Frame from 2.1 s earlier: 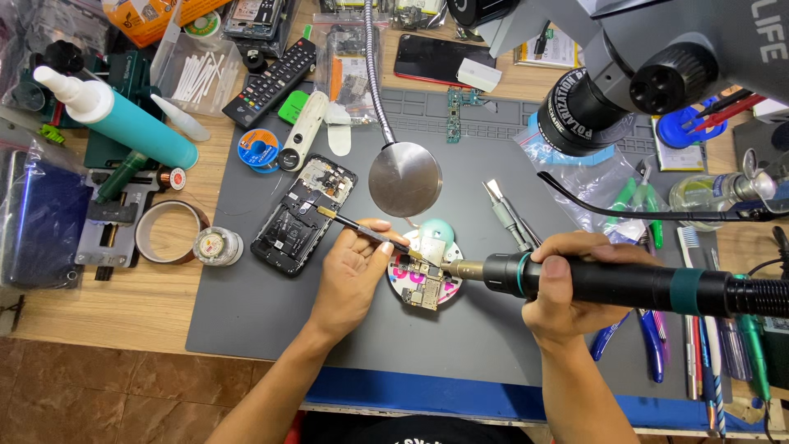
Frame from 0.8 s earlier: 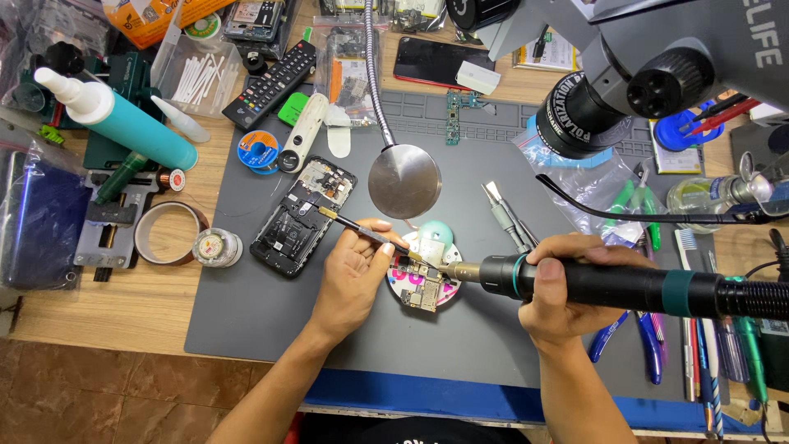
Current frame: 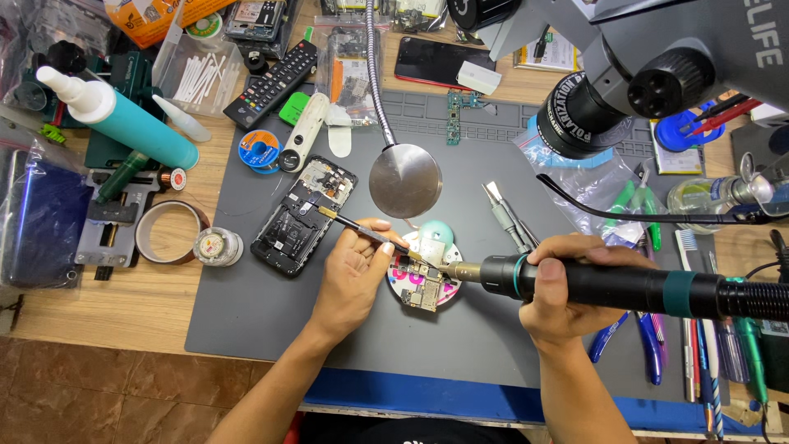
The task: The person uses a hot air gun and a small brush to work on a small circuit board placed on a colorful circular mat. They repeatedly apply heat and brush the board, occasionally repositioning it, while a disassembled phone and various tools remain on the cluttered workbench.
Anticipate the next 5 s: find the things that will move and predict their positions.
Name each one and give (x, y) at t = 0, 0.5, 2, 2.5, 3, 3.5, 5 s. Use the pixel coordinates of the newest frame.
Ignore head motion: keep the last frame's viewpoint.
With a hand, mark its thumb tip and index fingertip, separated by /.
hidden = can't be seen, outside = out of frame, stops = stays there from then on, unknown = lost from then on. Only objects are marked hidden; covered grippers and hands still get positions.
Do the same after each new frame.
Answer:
black and teal hot air gun: (608, 285) (607, 286) (696, 338) (658, 322) (617, 311) (641, 301) (586, 264)
thin black brush tool with brass ends: (374, 234) (368, 232) (423, 282) (413, 290) (401, 326) (426, 336) (434, 372)
round white and pink holder with clamped circuit board: (424, 270) (424, 270) (440, 279) (429, 279) (422, 275) stops
left hand: (388, 246)/(389, 226) (383, 245)/(382, 225) (445, 334)/(421, 274) (427, 333)/(412, 281) (399, 318)/(406, 320) (436, 328)/(442, 316) (430, 353)/(443, 343)
right hand: (549, 261)/(599, 256) (551, 261)/(600, 256) (705, 313)/(761, 327) (649, 295)/(707, 301) (570, 283)/(629, 279) (616, 270)/(667, 276) (524, 248)/(572, 236)

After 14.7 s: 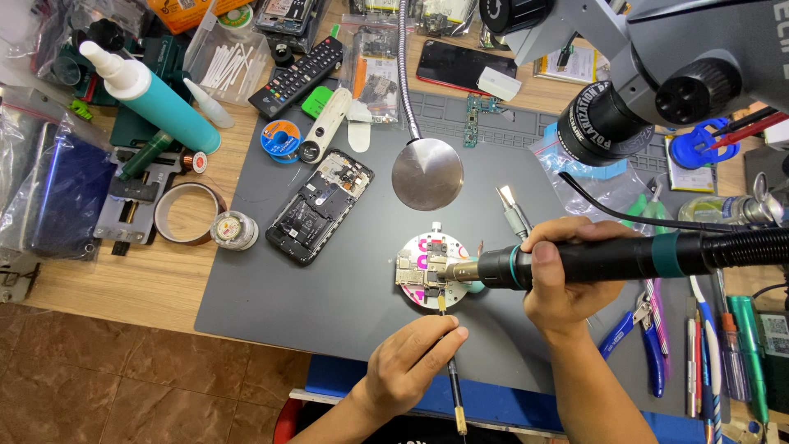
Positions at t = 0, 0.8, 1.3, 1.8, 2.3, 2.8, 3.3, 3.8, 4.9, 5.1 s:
thin black brush tool with brass ends: (451, 365) (448, 367) (346, 251) (361, 243) stops
left hand: (447, 338)/(461, 331) (446, 341)/(459, 333) (357, 256)/(357, 243) (372, 250)/(373, 240) stops

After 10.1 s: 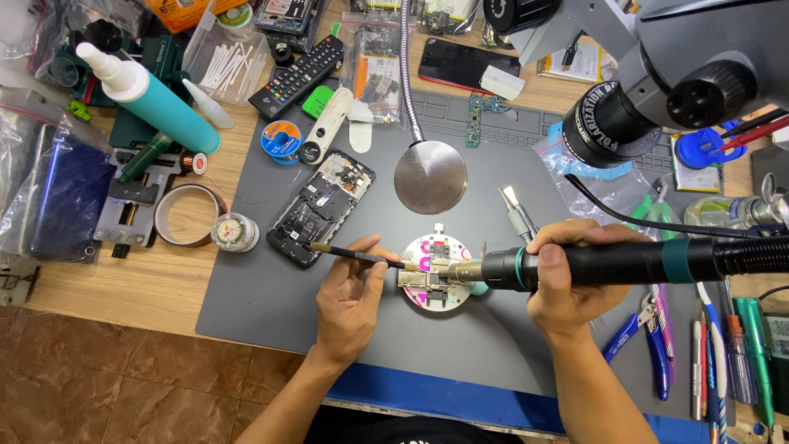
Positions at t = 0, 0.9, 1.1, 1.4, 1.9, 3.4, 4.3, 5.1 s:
black and teal hot air gun: (607, 264) (598, 276) (597, 277) (597, 277) (595, 274) (596, 276) stops
thin black brush tool with brass ends: (364, 257) (427, 365) (429, 365) (432, 363) (432, 361) (436, 364) (435, 369) (438, 363)
left hand: (381, 267)/(378, 239) (429, 349)/(433, 346) (435, 345)/(437, 345) (436, 343)/(440, 345) (437, 340)/(444, 334) (438, 338)/(445, 335) (439, 347)/(444, 346) (441, 342)/(448, 337)
right hand: (551, 249)/(594, 234) (539, 258)/(589, 250) stops

